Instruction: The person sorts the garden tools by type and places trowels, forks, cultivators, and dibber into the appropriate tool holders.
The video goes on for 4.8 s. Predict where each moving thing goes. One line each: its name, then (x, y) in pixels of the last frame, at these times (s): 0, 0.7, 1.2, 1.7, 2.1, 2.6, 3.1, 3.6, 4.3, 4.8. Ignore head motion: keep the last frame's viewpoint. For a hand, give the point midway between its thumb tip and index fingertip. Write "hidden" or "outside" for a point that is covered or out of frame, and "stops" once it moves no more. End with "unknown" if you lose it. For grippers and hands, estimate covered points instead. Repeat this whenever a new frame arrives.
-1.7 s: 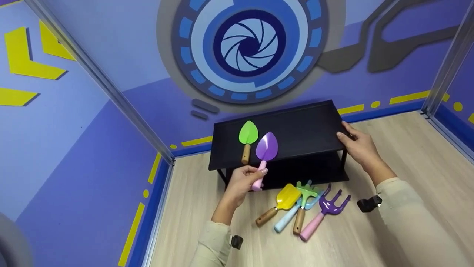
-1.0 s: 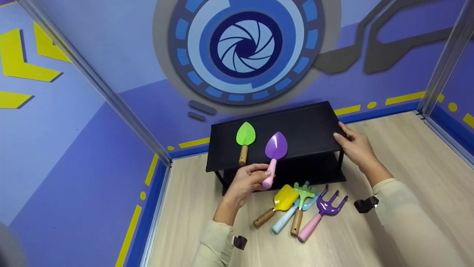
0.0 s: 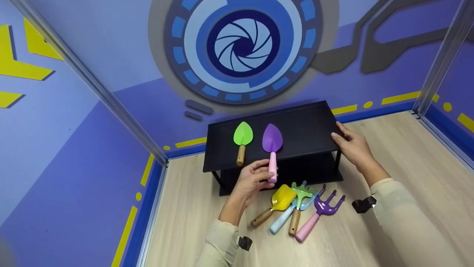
purple trowel with pink handle: (273, 150) (271, 144) (272, 141) (272, 136) (271, 134) stops
left hand: (275, 170) (273, 161) (278, 161) (278, 159) (276, 158) (272, 158) stops

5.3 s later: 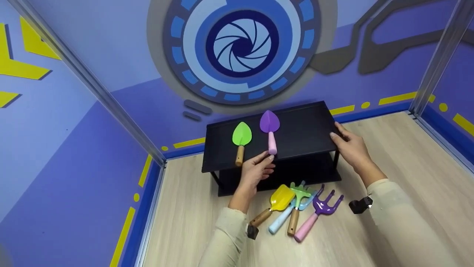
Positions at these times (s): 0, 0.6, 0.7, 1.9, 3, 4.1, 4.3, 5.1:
left hand: (273, 156) (275, 156) (275, 157) (272, 156) (271, 157) (263, 177) (262, 176) (260, 180)

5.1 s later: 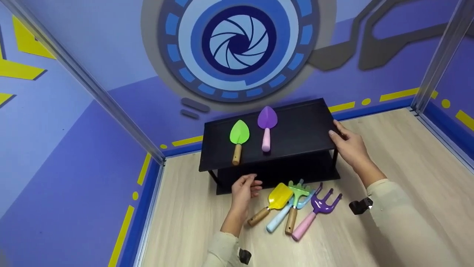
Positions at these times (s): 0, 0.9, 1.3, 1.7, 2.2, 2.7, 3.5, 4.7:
left hand: (258, 178) (247, 179) (241, 180) (232, 187) (222, 187) (199, 172) (211, 176) (261, 212)
right hand: (334, 126) (354, 143) (369, 151) (362, 160) (359, 167) (358, 175) (348, 162) (338, 140)

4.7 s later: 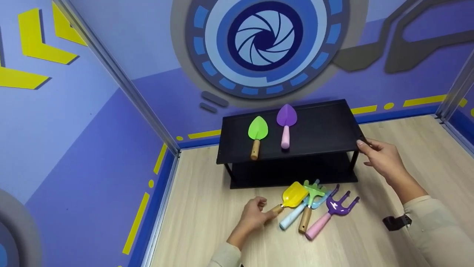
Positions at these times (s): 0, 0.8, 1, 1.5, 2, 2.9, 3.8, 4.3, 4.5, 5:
yellow shovel with wooden handle: (287, 202) (287, 203) (286, 205) (284, 203) (290, 191) (311, 165) (311, 151) (315, 148) (316, 148) (320, 141)
left hand: (274, 209) (281, 218) (283, 223) (282, 222) (289, 211) (311, 186) (317, 168) (322, 166) (324, 166) (325, 158)

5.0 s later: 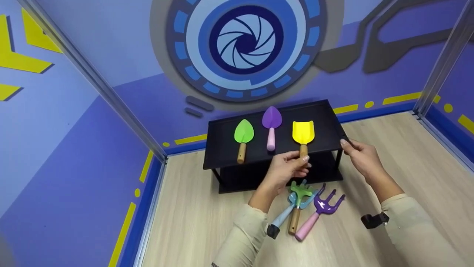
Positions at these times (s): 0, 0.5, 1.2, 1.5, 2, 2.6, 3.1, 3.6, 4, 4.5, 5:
yellow shovel with wooden handle: (304, 142) (308, 136) (307, 128) (309, 128) stops
left hand: (309, 158) (310, 150) (311, 145) (312, 143) (314, 140) (314, 140) (315, 142) (313, 156) (291, 177) (253, 186) (207, 179)
right hand: (345, 141) (344, 142) (344, 141) (344, 141) (345, 140) (345, 141) (345, 141) (344, 141) (347, 146) (350, 164) (351, 172)

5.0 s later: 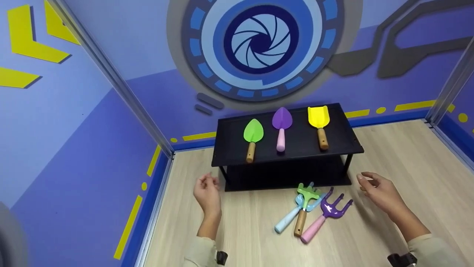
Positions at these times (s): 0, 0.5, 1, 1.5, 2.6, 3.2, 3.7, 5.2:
purple garden fork with pink handle: (325, 215) (325, 215) (325, 215) (324, 216) (328, 215) (328, 213) (330, 212) (329, 186)
left hand: (215, 176) (215, 154) (220, 155) stops
right hand: (360, 177) (354, 185) (346, 216) (338, 219) (341, 214) (335, 226) (332, 232) (336, 196)

